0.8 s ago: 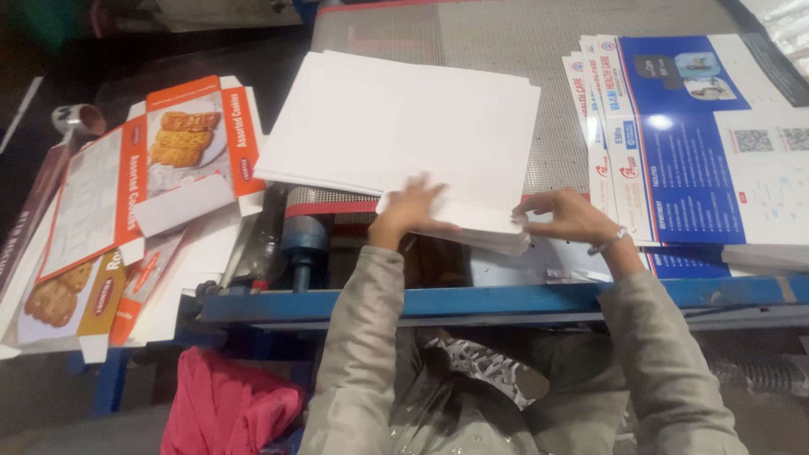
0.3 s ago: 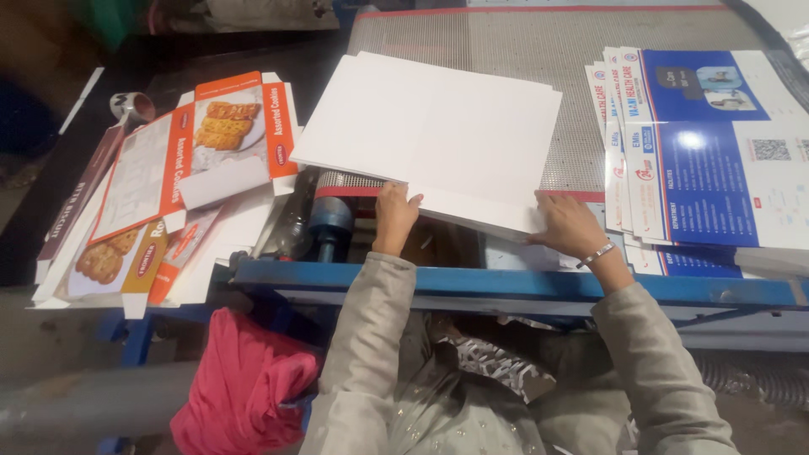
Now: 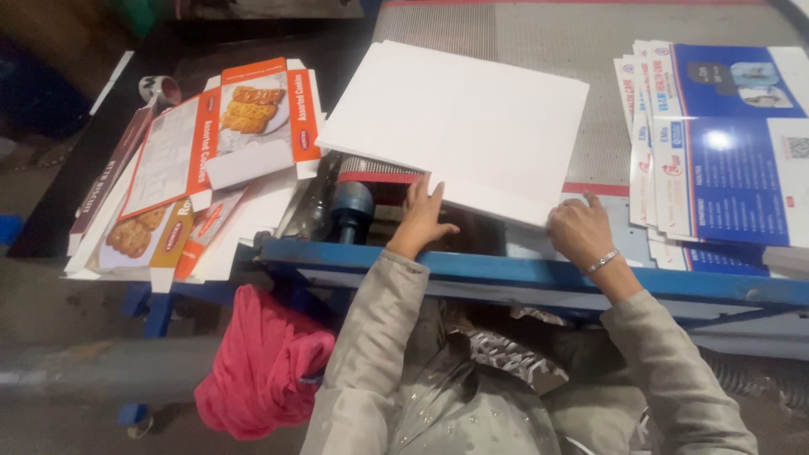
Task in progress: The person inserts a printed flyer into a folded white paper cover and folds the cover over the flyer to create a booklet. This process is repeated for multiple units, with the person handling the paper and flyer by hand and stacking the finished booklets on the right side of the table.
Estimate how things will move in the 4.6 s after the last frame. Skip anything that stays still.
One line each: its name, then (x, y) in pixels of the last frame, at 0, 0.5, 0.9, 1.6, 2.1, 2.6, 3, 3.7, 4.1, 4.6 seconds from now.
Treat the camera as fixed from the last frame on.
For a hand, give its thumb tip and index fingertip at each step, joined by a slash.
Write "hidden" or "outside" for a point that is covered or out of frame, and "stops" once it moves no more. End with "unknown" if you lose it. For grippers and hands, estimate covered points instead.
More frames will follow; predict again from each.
white paper cover with printed flap: (458, 126) (459, 130) (460, 127) (456, 113) (458, 106) (458, 108) (459, 105) (443, 105) (445, 105) (450, 111)
thin white tape backing strip: hidden hidden hidden hidden hidden (550, 179) (542, 180) (588, 275) hidden hidden
left hand: (457, 223)/(438, 180) (473, 224)/(469, 188) (463, 217)/(470, 193) (530, 175)/(521, 178) (531, 185)/(531, 187) (534, 184)/(535, 184) (532, 183)/(534, 182) (533, 171)/(528, 173) (538, 171)/(531, 173) (492, 164)/(460, 131)
right hand: (550, 226)/(558, 226) (538, 239)/(543, 213) (544, 224)/(545, 236) (552, 183)/(549, 175) (541, 186)/(544, 182) (556, 178)/(554, 172) (544, 178)/(546, 174) (608, 250)/(598, 249) (544, 186)/(547, 174) (557, 196)/(562, 195)

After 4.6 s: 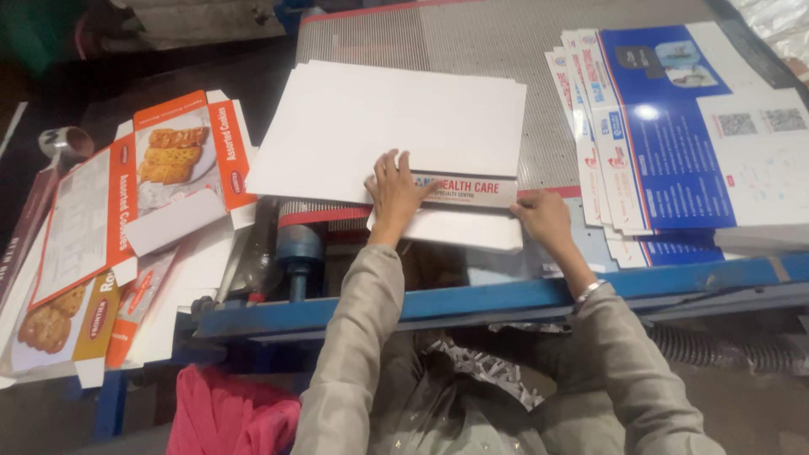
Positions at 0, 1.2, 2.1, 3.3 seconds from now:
white paper cover with printed flap: (392, 135) (387, 143) (391, 148) (399, 155)
left hand: (444, 185)/(406, 154) (439, 188)/(416, 160) (479, 214)/(480, 195) (482, 254)/(472, 198)
right hand: (514, 207)/(519, 204) (449, 164)/(462, 127) (453, 173)/(461, 134) (478, 217)/(476, 206)

